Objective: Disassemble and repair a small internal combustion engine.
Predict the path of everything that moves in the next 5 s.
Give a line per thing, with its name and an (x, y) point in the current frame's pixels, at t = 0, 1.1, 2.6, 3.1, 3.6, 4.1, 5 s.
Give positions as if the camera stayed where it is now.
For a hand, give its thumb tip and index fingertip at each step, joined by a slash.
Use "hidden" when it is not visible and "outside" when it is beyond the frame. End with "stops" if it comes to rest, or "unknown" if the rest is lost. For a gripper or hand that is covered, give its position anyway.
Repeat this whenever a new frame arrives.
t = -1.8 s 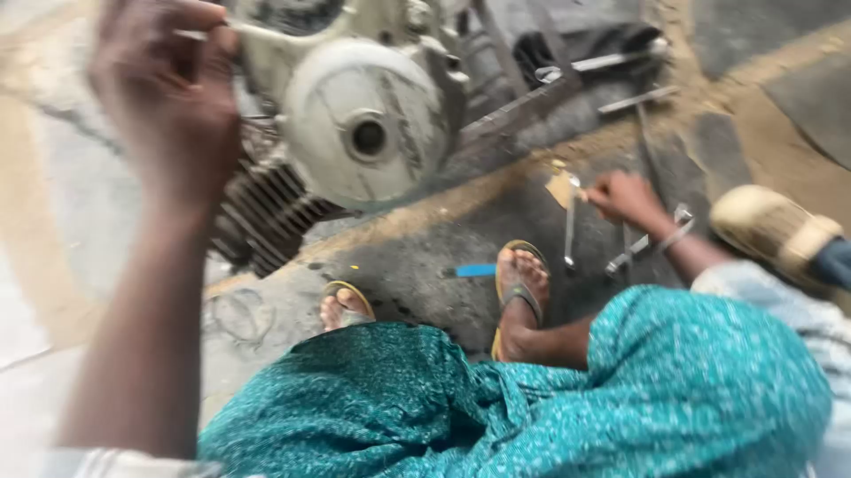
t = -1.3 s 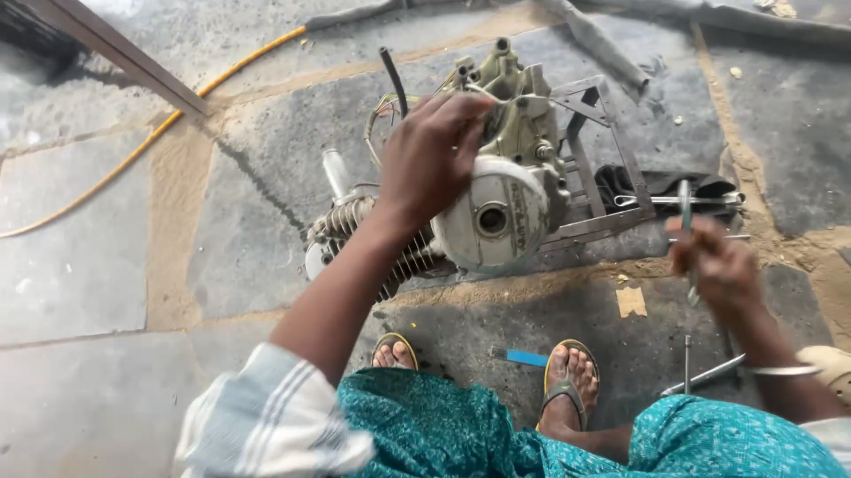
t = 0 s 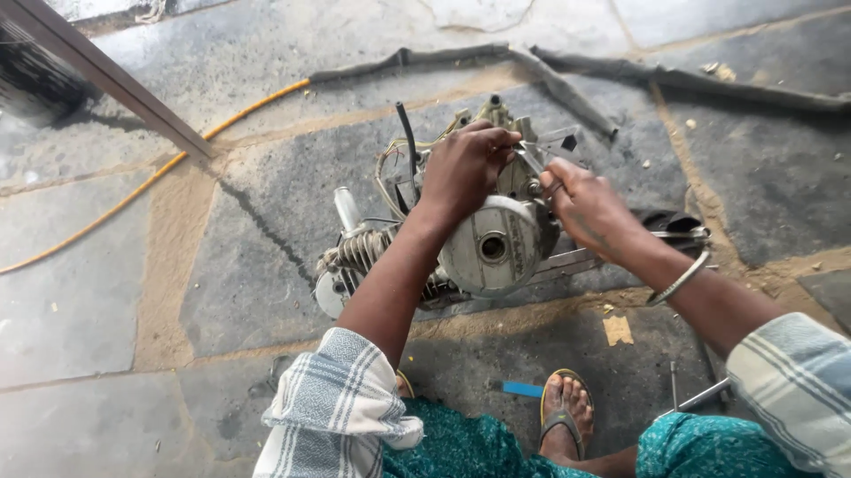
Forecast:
small silver ring spanner: (537, 165) (633, 105) (737, 288) (623, 362) (644, 370) (720, 312) (778, 361)
left hand: (514, 149)/(518, 138) (500, 139)/(513, 127) (516, 166)/(528, 153) unknown
right hand: (553, 172)/(552, 195) (623, 116)/(606, 121) (721, 291)/(716, 282) (689, 386)/(689, 382) (622, 370)/(636, 383) (692, 326)/(685, 307) (711, 354)/(711, 357)

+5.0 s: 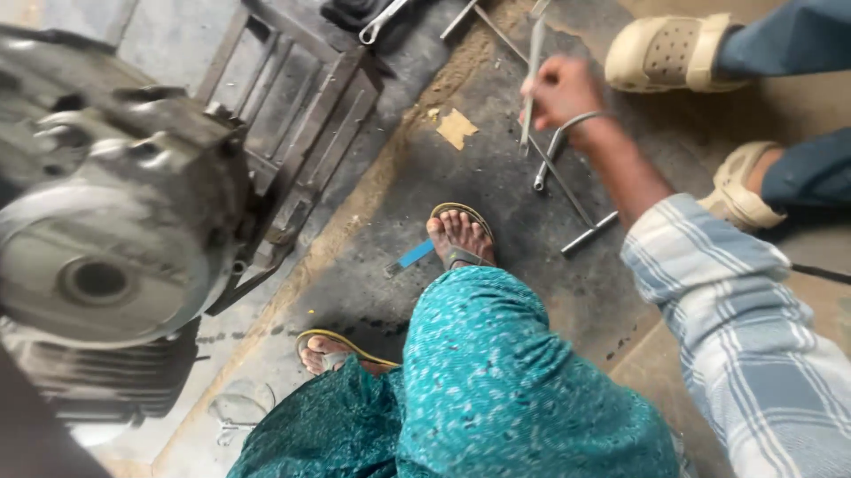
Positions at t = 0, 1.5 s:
small silver ring spanner: (533, 74) (379, 296)
T-handle socket wrench: (566, 191) outside

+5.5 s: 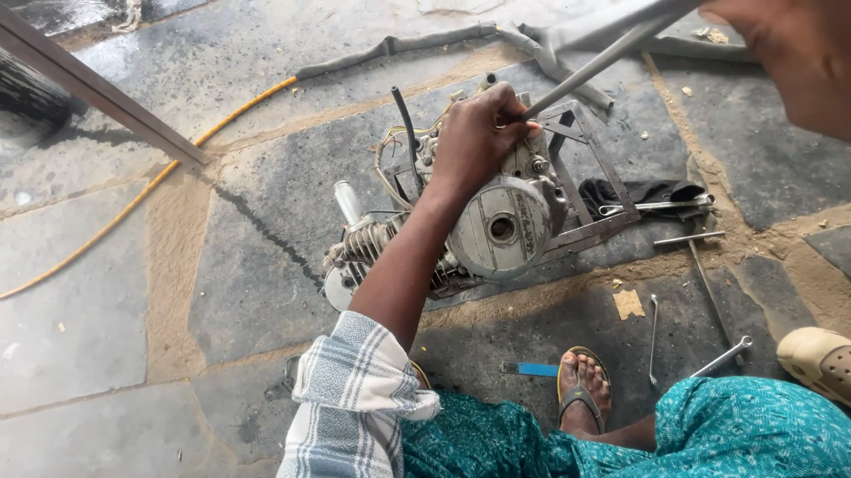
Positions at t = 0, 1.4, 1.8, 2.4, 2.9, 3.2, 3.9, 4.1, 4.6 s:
T-handle socket wrench: (618, 50) hidden hidden (651, 282) (657, 292) (659, 294) stops
left hand: (528, 120)/(521, 122) (523, 127)/(524, 134) (523, 135)/(524, 108) (513, 120)/(495, 129) (525, 129)/(492, 123) (526, 131)/(496, 125) (532, 119)/(504, 123) (537, 124)/(498, 133) (499, 91)/(491, 82)

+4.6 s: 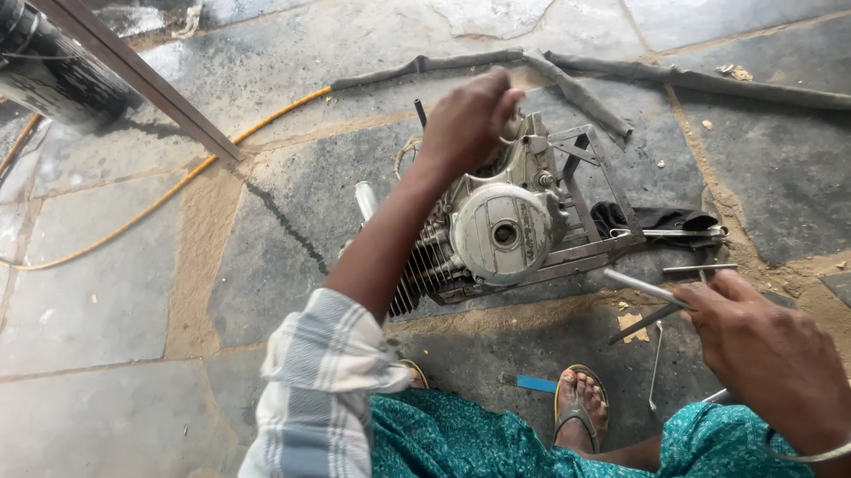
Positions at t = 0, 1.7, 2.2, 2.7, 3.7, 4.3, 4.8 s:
T-handle socket wrench: (657, 316) hidden (505, 87) (484, 126) (480, 174) (495, 126) (518, 113)
left hand: (516, 96)/(509, 89) (444, 148)/(447, 122) (453, 144)/(459, 139) (460, 153)/(466, 143) (455, 162)/(466, 156) (461, 161)/(454, 157) (457, 161)/(458, 158)

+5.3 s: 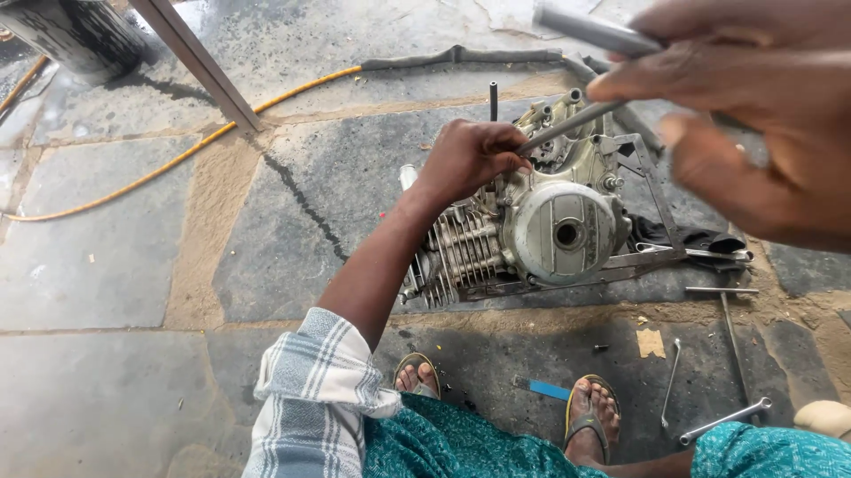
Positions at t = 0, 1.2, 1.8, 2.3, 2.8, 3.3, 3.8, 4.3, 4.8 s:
T-handle socket wrench: (588, 116) (578, 124) (683, 322) (726, 404) (683, 393) (665, 360) (664, 366) (668, 368) (748, 344)
left hand: (525, 158)/(525, 156) (535, 169)/(528, 147) (531, 160)/(497, 156) (523, 154)/(494, 144) (520, 154)/(489, 150) (526, 153)/(490, 149) (521, 151)/(490, 150) (521, 156)/(482, 157) (527, 166)/(505, 153)
right hand: (668, 113)/(612, 87) (676, 145)/(680, 130) unknown

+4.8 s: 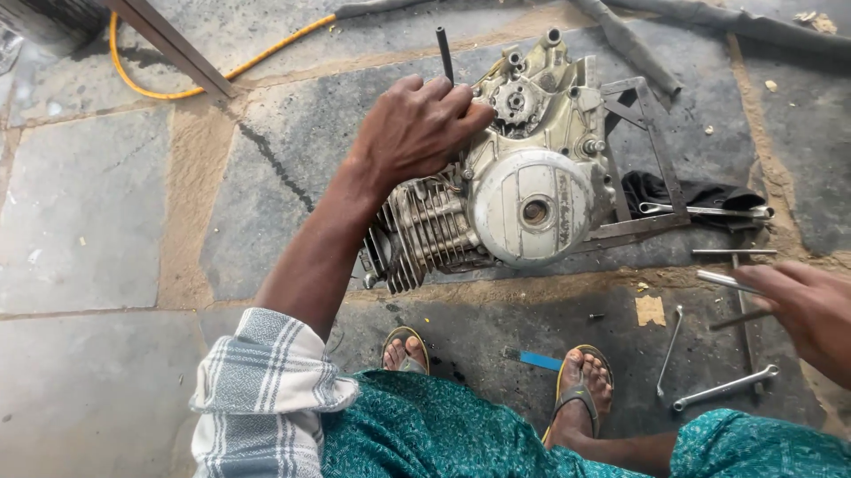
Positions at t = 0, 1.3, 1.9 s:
T-handle socket wrench: (751, 316) (666, 349) (673, 356)
left hand: (488, 131)/(464, 116) (481, 114)/(446, 112) (482, 95)/(443, 111)
right hand: (753, 307)/(729, 278) (704, 367)/(680, 317) (712, 368)/(686, 318)

